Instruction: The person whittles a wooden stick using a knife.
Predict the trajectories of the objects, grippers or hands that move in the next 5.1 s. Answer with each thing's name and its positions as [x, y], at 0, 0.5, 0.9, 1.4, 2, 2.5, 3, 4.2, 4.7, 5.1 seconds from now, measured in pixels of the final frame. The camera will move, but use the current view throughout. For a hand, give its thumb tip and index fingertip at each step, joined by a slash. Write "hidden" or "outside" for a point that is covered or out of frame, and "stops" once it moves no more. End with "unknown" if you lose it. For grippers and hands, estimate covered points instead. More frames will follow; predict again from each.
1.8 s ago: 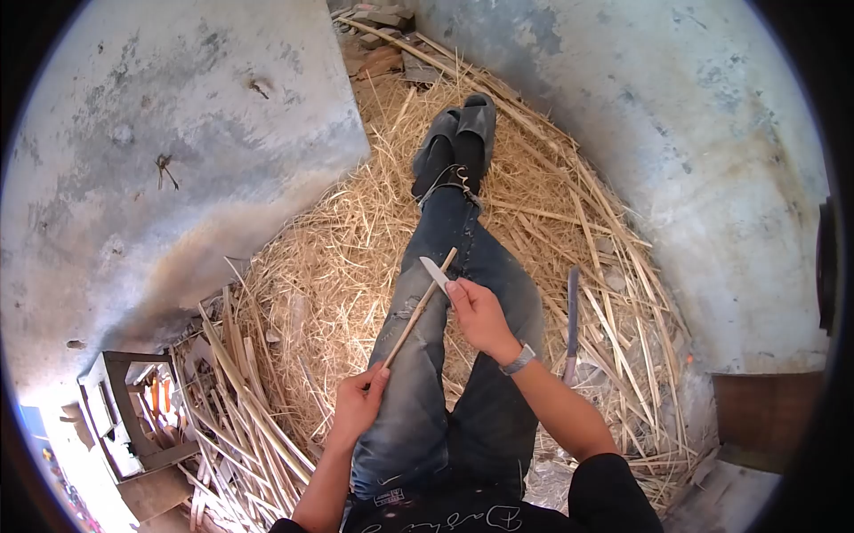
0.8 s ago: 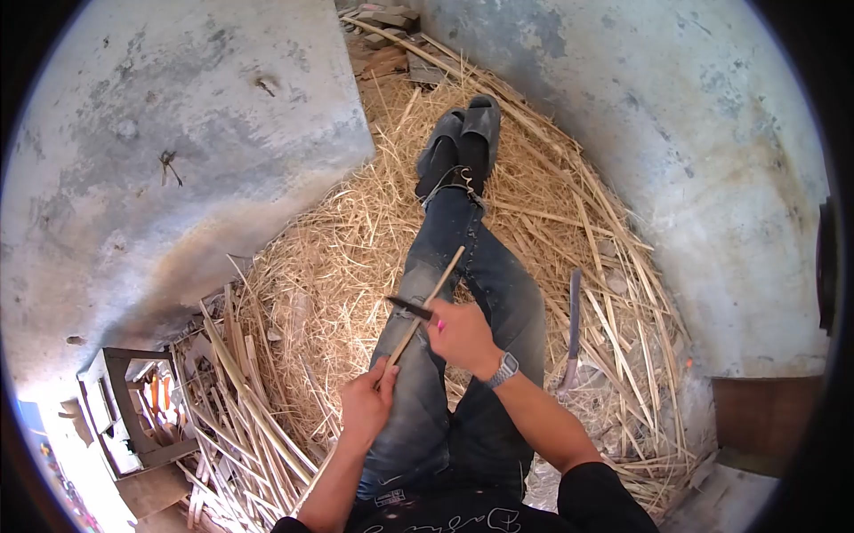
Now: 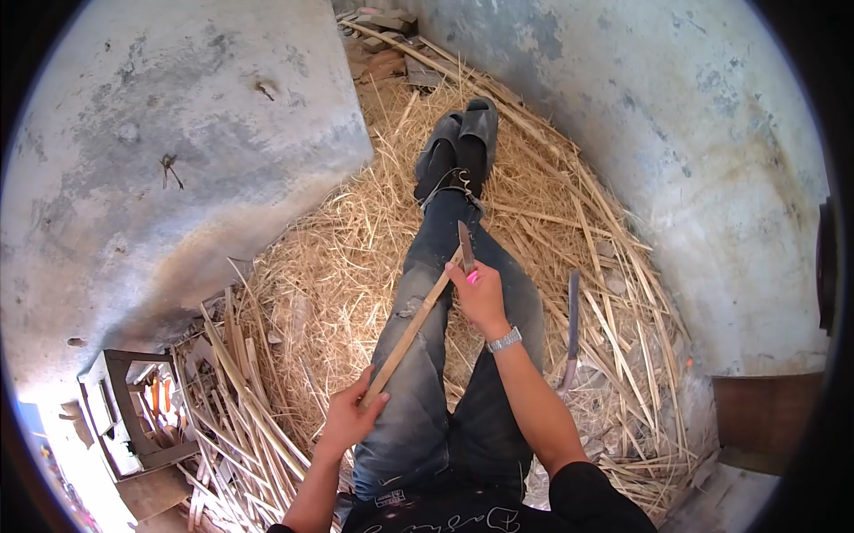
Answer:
long bamboo stick: [408, 336] [405, 341] [412, 339] [417, 332] [423, 321] [425, 322] [422, 312] stops
small knife with pink handle: [467, 253] [453, 256] [438, 297] [458, 262] [437, 284] [429, 298] [460, 268] [430, 292] [419, 308] [428, 290]
left hand: [385, 393]/[372, 368] [361, 418]/[355, 398] [372, 415]/[368, 397] [380, 408]/[376, 390] [391, 391]/[388, 379] [389, 394]/[387, 381] [382, 385]/[392, 378] [382, 384]/[397, 375] [383, 387]/[397, 379] [385, 398]/[384, 376]
right hand: [449, 268]/[454, 278] [462, 266]/[465, 282] [446, 303]/[450, 321] [470, 269]/[472, 289] [450, 288]/[456, 304] [443, 305]/[449, 322] [471, 273]/[478, 299] [444, 294]/[452, 325] [434, 312]/[445, 332] [440, 295]/[456, 316]

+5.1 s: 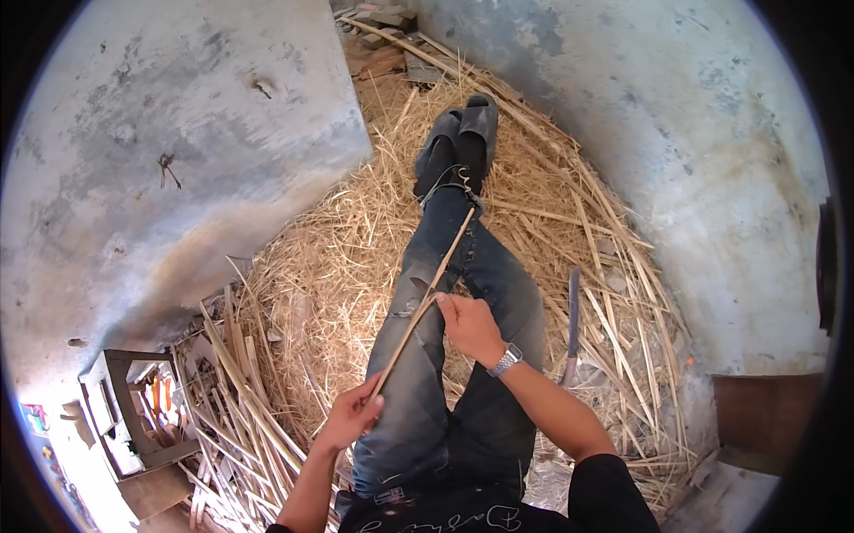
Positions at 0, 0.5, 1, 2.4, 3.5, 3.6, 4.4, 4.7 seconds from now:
long bamboo stick: [419, 313] [410, 325] [413, 320] [433, 295] [436, 274] [434, 277] stops
small knife with pink handle: [427, 289] [421, 306] [428, 303] [440, 291] [453, 256] [459, 261] [439, 292] [434, 292]
left hand: [384, 397]/[383, 374] [337, 452]/[338, 456] [341, 449]/[340, 455] [356, 411]/[350, 409] [365, 390]/[362, 399] [365, 389]/[364, 398] [373, 391]/[368, 401] [376, 383]/[372, 391]
right hand: [439, 293]/[455, 314] [432, 315]/[439, 334] [440, 307]/[451, 337] [452, 294]/[461, 327] [468, 276]/[468, 284] [473, 270]/[471, 278] [448, 299]/[455, 332] [447, 300]/[456, 321]

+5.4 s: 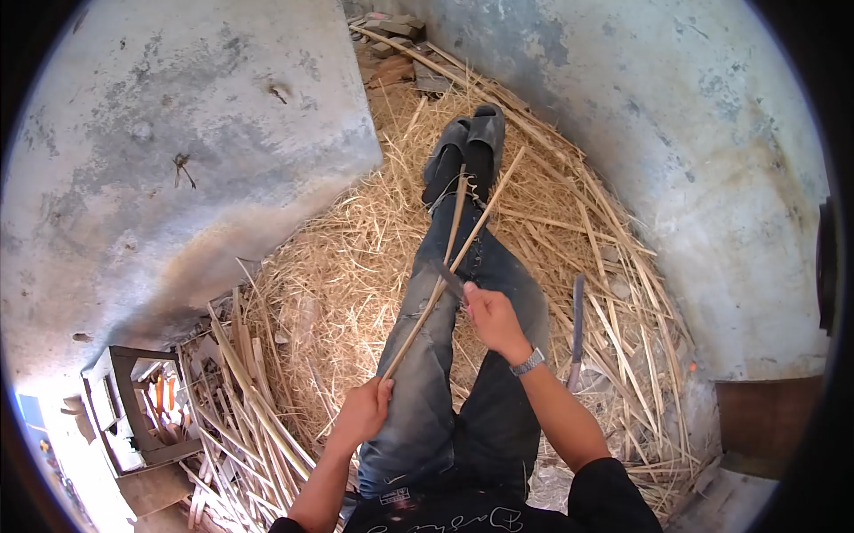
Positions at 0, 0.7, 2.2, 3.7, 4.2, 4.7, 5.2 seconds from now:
long bamboo stick: [447, 277] [450, 278] [453, 273] [449, 265] [454, 265] [368, 255] [450, 284]
small knife with pink handle: [452, 281] [432, 293] [449, 279] [417, 332] [493, 393] [640, 374] [482, 289]
peeled bamboo shaving: [456, 220] [456, 220] [456, 220] hidden [496, 339] [655, 368] hidden
left hand: [390, 381]/[385, 392] [393, 376]/[387, 388] [394, 373]/[388, 379] [398, 365]/[390, 376] [405, 359]/[403, 385] [352, 345]/[366, 366] [387, 385]/[382, 399]
right hand: [467, 286]/[472, 317] [445, 300]/[451, 321] [460, 287]/[464, 312] [424, 339]/[432, 341] [476, 394]/[487, 407] [633, 380]/[631, 387] [499, 297]/[503, 315]

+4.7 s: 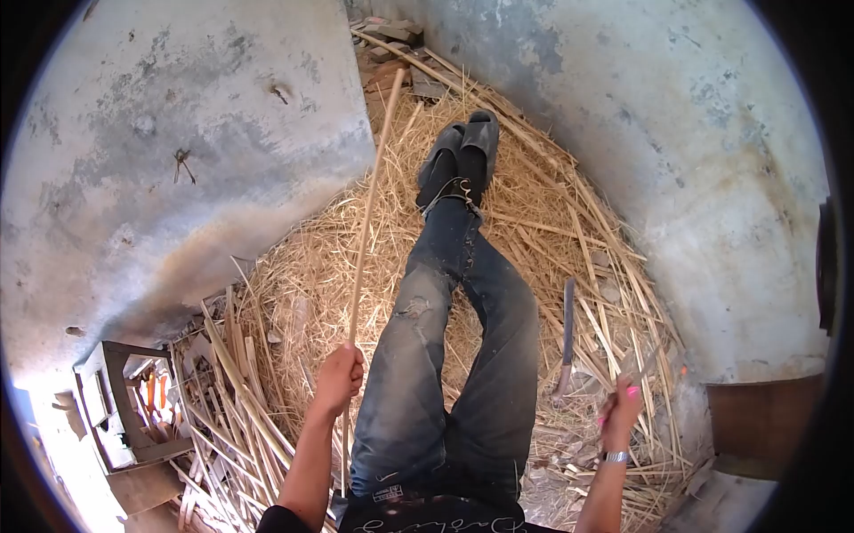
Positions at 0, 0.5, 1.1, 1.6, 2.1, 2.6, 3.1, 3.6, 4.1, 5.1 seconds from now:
long bamboo stick: [363, 253] [443, 283] [443, 267] [442, 288] [438, 289] [444, 283] [442, 278] stops
small knife with pink handle: [630, 373] [474, 288] [394, 344] [450, 269] [446, 260] [403, 348] [433, 288] [441, 262] [450, 283] [424, 300]
left hand: [346, 341]/[359, 362] [380, 381]/[375, 396] [395, 356]/[388, 369] [370, 404]/[355, 383] [343, 422]/[345, 407] [363, 409]/[369, 398] [362, 405]/[380, 403] [366, 400]/[386, 402] [369, 395]/[387, 394] [371, 394]/[391, 396]
right hand: [622, 379]/[621, 386] [491, 296]/[494, 313] [410, 351]/[421, 362] [462, 280]/[467, 298] [463, 268]/[464, 285] [416, 354]/[425, 370] [447, 296]/[448, 328] [455, 268]/[460, 288] [461, 287]/[464, 304] [442, 308]/[452, 318]

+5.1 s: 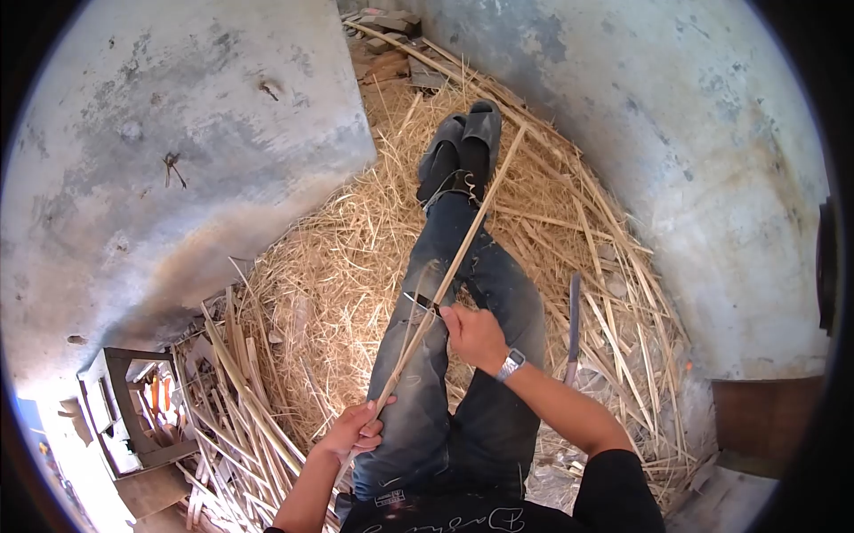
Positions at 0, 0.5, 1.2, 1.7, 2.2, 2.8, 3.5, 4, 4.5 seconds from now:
small knife with pink handle: [426, 302] [415, 338] [441, 305] [435, 323] [543, 324] [576, 273] [441, 262] [403, 342] [426, 326]
thin curled bamboo shaving: [415, 296] [415, 296] [487, 300] [508, 341] hidden hidden hidden hidden hidden
left hand: [372, 401]/[392, 402] [375, 390]/[398, 393] [392, 392]/[394, 380] [408, 383]/[405, 366] [392, 368]/[399, 357] [363, 405]/[381, 402] [361, 408]/[378, 405] [378, 392]/[398, 393] [382, 389]/[400, 389]
right hand: [445, 311]/[455, 321] [424, 342]/[433, 356] [430, 333]/[445, 334] [428, 341]/[430, 351] [516, 337]/[505, 353] [579, 294]/[572, 301] [456, 267]/[462, 280] [420, 350]/[431, 362] [435, 338]/[439, 366]

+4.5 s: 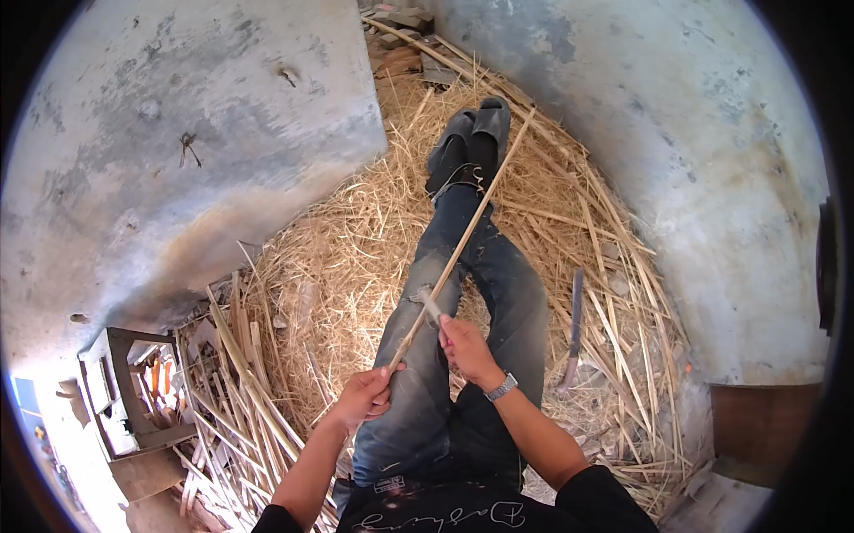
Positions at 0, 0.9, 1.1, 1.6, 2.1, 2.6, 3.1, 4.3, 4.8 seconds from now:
small knife with pink handle: [432, 308] [485, 259] [490, 226] [436, 300] [441, 294] [429, 315] [440, 284] [457, 289] [474, 243]
left hand: [387, 369]/[404, 371] [377, 387]/[380, 373] [371, 393]/[368, 378] [386, 384]/[380, 373] [387, 388]/[380, 370] [392, 383]/[385, 363] [395, 382]/[387, 361] [397, 368]/[400, 360] [392, 364]/[402, 358]
right hand: [441, 319]/[444, 348] [495, 274]/[497, 281] [501, 235]/[503, 247] [447, 309]/[455, 319] [455, 305]/[462, 319] [445, 319]/[455, 327] [452, 293]/[459, 299] [460, 294]/[466, 303] [476, 263]/[478, 272]

